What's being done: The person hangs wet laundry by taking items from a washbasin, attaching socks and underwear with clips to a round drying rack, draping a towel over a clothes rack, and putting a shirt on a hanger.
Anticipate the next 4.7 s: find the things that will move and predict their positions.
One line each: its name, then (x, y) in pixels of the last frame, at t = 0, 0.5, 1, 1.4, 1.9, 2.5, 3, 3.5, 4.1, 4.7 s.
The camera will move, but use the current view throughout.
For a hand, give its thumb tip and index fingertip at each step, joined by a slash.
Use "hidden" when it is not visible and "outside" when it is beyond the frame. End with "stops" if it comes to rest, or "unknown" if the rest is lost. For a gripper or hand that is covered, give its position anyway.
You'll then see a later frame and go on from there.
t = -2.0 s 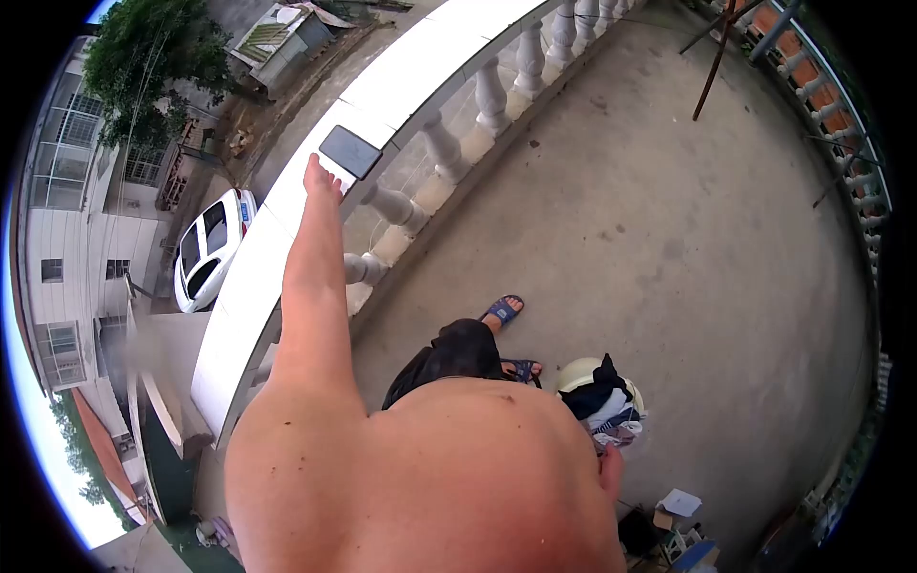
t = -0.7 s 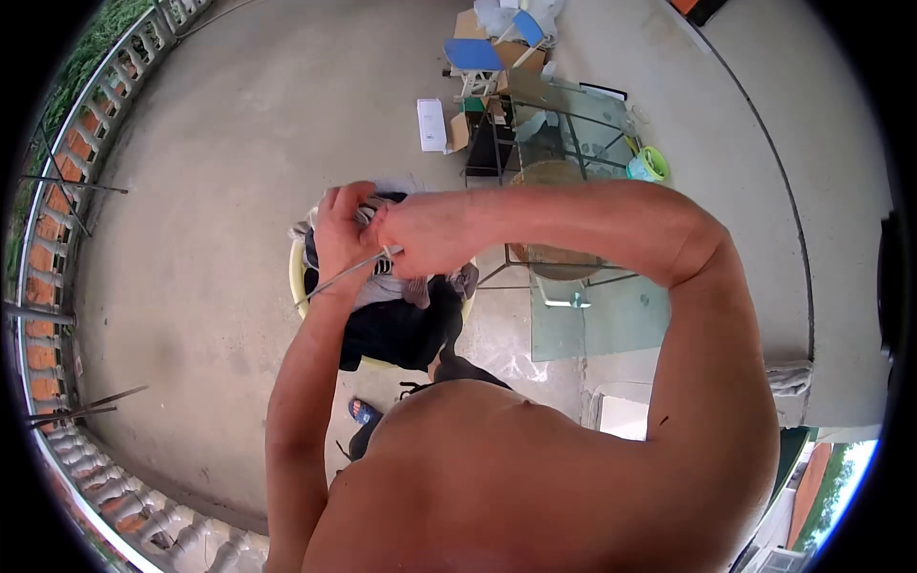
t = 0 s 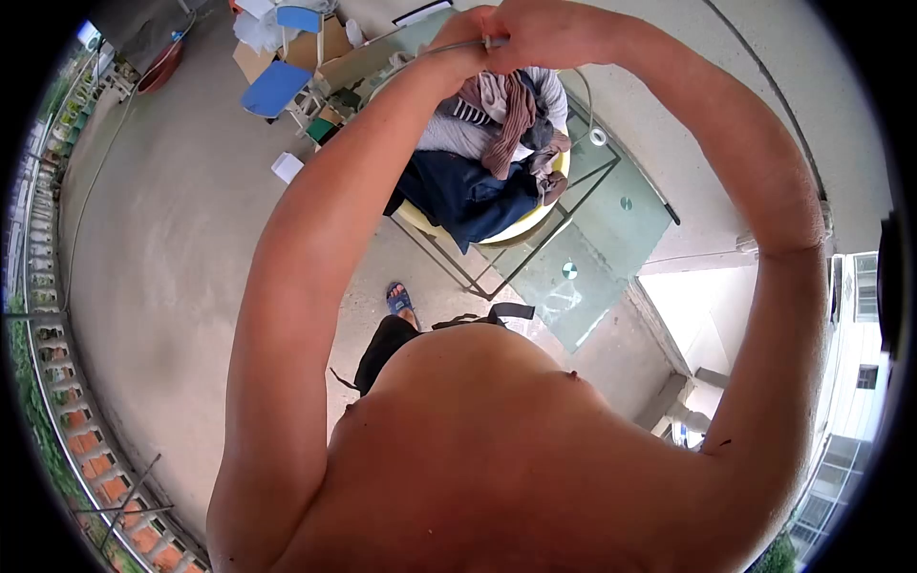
pale yellow laundry tub with wire handle: (480, 165) (486, 151) (474, 136) stops
left hand: (518, 50)/(517, 24) (507, 50)/(513, 43) (425, 98)/(425, 79) (416, 137)/(416, 125) (377, 203)/(380, 186) (322, 341)/(321, 336) (457, 388)/(450, 382) (566, 453)/(557, 448) (641, 448)/(639, 446) (651, 515)/(648, 514)
right hand: (497, 72)/(482, 57) (497, 49)/(504, 46) (618, 158)/(616, 155) (569, 480)/(567, 481) (582, 323)/(579, 320) (518, 404)/(518, 403) (521, 500)/(517, 496) (531, 552)/(528, 549) outside outside

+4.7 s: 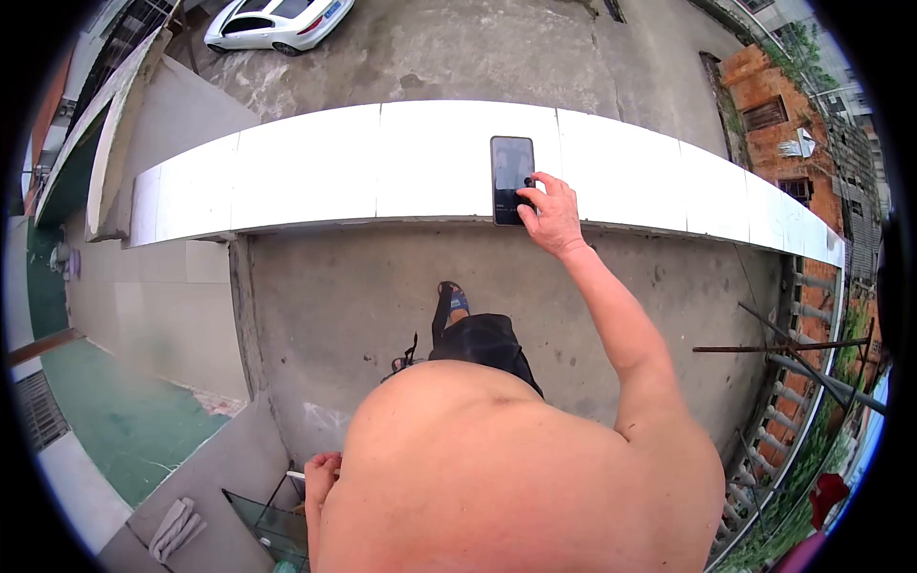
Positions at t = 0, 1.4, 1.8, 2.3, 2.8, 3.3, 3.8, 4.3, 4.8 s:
left hand: (335, 458)/(338, 456) (389, 538)/(391, 534) (446, 544)/(448, 543) (487, 544)/(488, 541) (514, 565)/(515, 560) outside outside outside outside
right hand: (525, 208)/(524, 195) (420, 392)/(436, 379) (360, 438)/(366, 430) outside outside outside outside outside outside

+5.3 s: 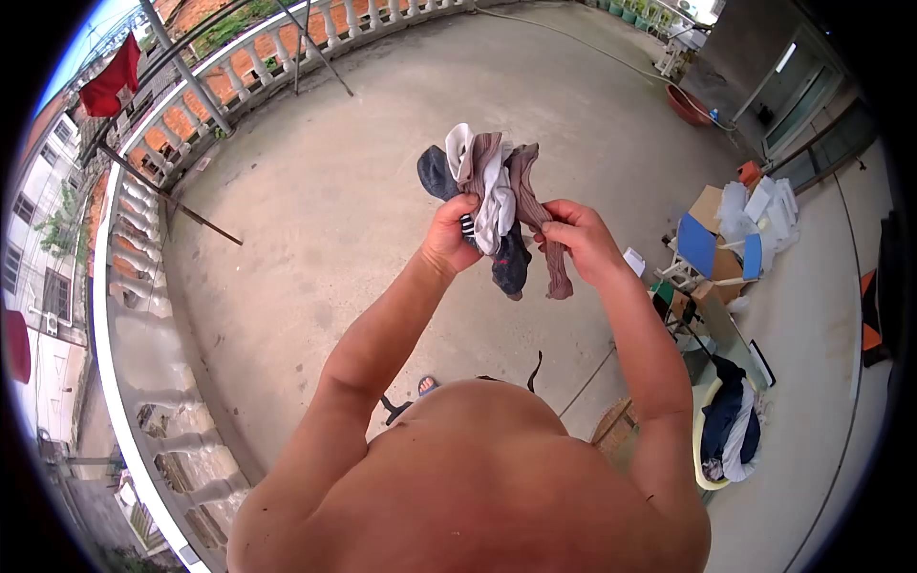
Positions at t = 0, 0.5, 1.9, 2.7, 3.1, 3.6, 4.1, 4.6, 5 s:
bunch of assorted socks: (477, 193) (338, 205) (153, 132) (145, 74) (139, 64) (140, 48) (131, 39) (136, 46) (138, 46)
brown ribbed sock: (539, 222) (393, 158) (265, 80) (186, 63) (187, 64) (165, 59) (147, 65) (164, 56) (163, 55)
left hand: (480, 197)/(506, 182) (324, 197)/(341, 176) (158, 126)/(156, 115) (148, 78)/(144, 76) (140, 61)/(140, 50) (145, 35)/(136, 45) (130, 30)/(125, 30) (139, 32)/(133, 39) (138, 33)/(134, 38)
right hand: (548, 229)/(533, 215) (366, 140)/(358, 134) (226, 44)/(224, 45) (152, 48)/(146, 38) (149, 55)/(150, 54) (149, 22)/(148, 32) (138, 28)/(137, 32) (144, 34)/(145, 37) (150, 27)/(150, 29)

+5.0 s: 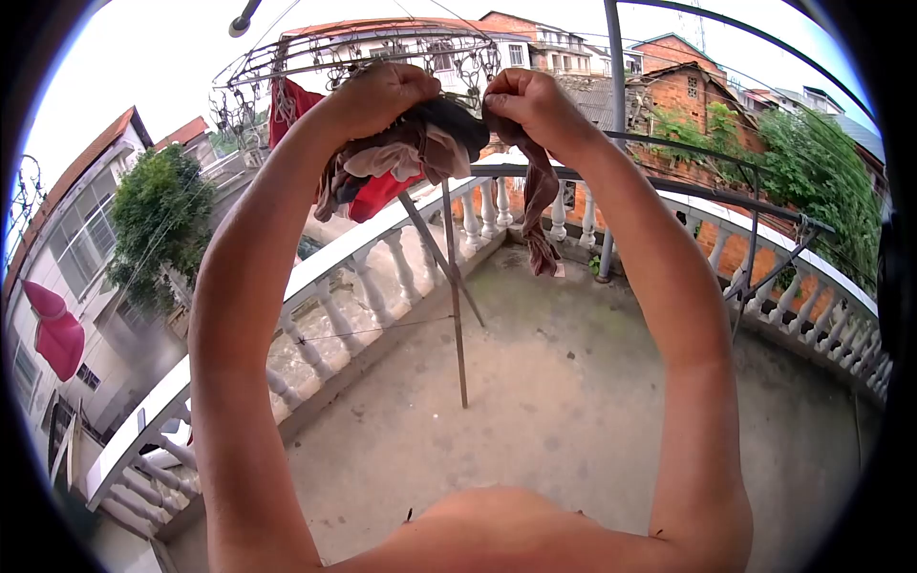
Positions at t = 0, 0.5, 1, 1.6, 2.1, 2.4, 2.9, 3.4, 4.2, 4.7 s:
bunch of assorted socks: (404, 148) (408, 152) (410, 152) (390, 322) (373, 370) (372, 377) (351, 372) (361, 381) (334, 369) (311, 339)
brown ribbed sock: (537, 186) (512, 186) (519, 178) (468, 136) stops
white sock with dark print: hidden hidden hidden hidden hidden hidden (358, 352) (358, 348) (416, 342) (394, 342)
round metal clip drying rack: (358, 57) (350, 56) (341, 54) hidden hidden hidden hidden hidden hidden (313, 60)
left hand: (435, 89)/(433, 92) (438, 96)/(438, 103) (439, 96)/(425, 108) (364, 271)/(398, 263) (346, 339)/(384, 336) (349, 345)/(378, 341) (342, 355)/(367, 349) (351, 357)/(372, 354) (312, 360)/(341, 348) (294, 337)/(315, 317)
right hand: (484, 101)/(483, 107) (477, 102)/(471, 100) (478, 88)/(474, 91) (386, 279)/(388, 263) (365, 336)/(371, 324) (360, 343)/(359, 334) (357, 347)/(348, 337) (360, 349)/(358, 347) (393, 318)/(399, 314) (372, 311)/(372, 306)

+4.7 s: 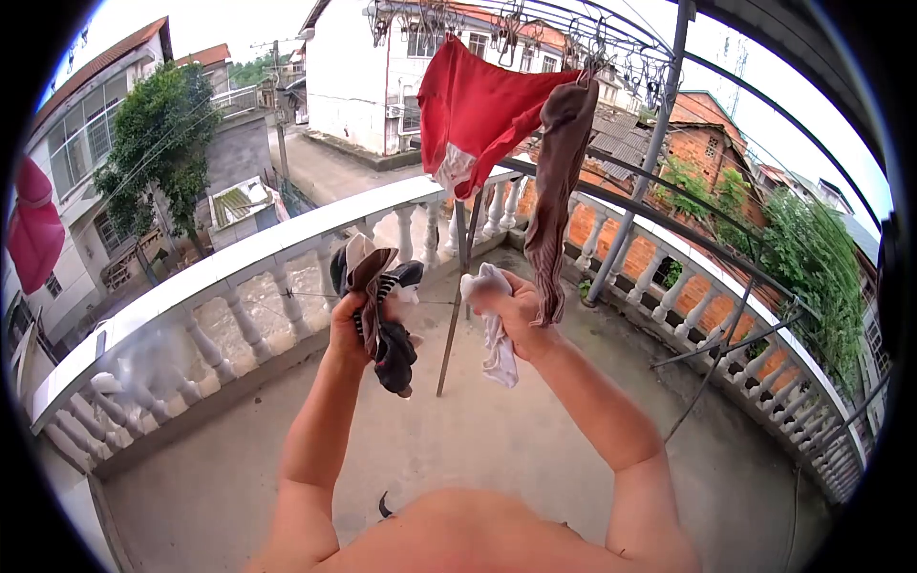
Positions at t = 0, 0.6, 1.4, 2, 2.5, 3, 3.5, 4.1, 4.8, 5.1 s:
bunch of assorted socks: (377, 304) (298, 137) (429, 34) (470, 36) (493, 49) (495, 66) (498, 80) (512, 90) (503, 95) (497, 98)
white sock with dark print: (493, 327) (409, 291) (462, 122) (511, 135) (535, 159) (554, 191) (560, 206) (550, 195) (540, 199) (536, 198)
round metal clip drying rack: (530, 26) (530, 26) (541, 26) (571, 37) (596, 36) (603, 48) (605, 53) (604, 57) (596, 62) (590, 64)
left hand: (357, 296)/(385, 279) (296, 123)/(308, 102) (458, 25)/(463, 9) (498, 46)/(489, 24) (524, 65)/(510, 31) (531, 69)/(526, 15) (519, 74)/(530, 27) (537, 79)/(547, 28) (521, 88)/(537, 28) (522, 91)/(537, 27)
right hand: (478, 290)/(473, 284) (423, 234)/(421, 224) (490, 51)/(489, 52) (505, 68)/(507, 72) (497, 99)/(500, 99) (544, 115)/(539, 118) (542, 126)/(531, 131) (545, 113)/(536, 114) (537, 120)/(527, 125) (534, 126)/(525, 131)

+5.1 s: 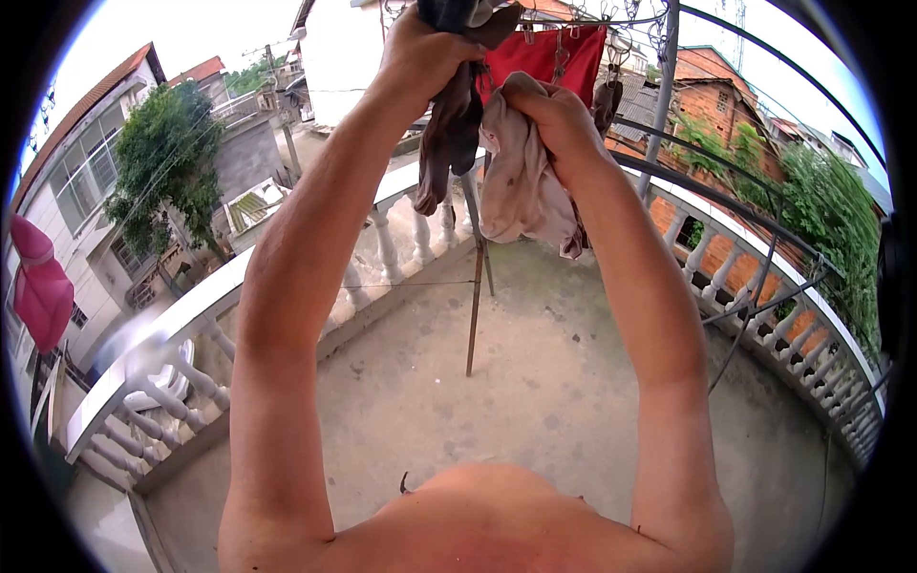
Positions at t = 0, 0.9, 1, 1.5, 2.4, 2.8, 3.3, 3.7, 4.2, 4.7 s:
bunch of assorted socks: (458, 64) (466, 67) (463, 70) (464, 77) (313, 115) (293, 92) (275, 32) (359, 12) (440, 16) (464, 39)
white sock with dark print: (510, 165) (503, 160) (502, 162) (500, 164) (611, 119) stops
plain white sock: hidden hidden hidden hidden (550, 195) (508, 245) (409, 279) (405, 120) (500, 146) (520, 161)
round metal clip drying rack: (559, 13) (558, 15) (554, 17) (555, 21) outside outside outside outside outside (524, 13)
left hand: (483, 52)/outside (488, 44)/outside (478, 50)/(481, 2) (492, 52)/outside (323, 93)/(315, 85) (297, 65)/(298, 59) (277, 7)/outside outside (464, 19)/outside (483, 44)/(467, 10)
right hand: (508, 89)/(499, 95) (505, 86)/(499, 87) (507, 91)/(500, 88) (499, 90)/(494, 88) (545, 134)/(538, 126) (516, 151)/(503, 154) (394, 229)/(390, 229) (410, 29)/(411, 29) (463, 53)/(469, 58) (512, 78)/(505, 91)

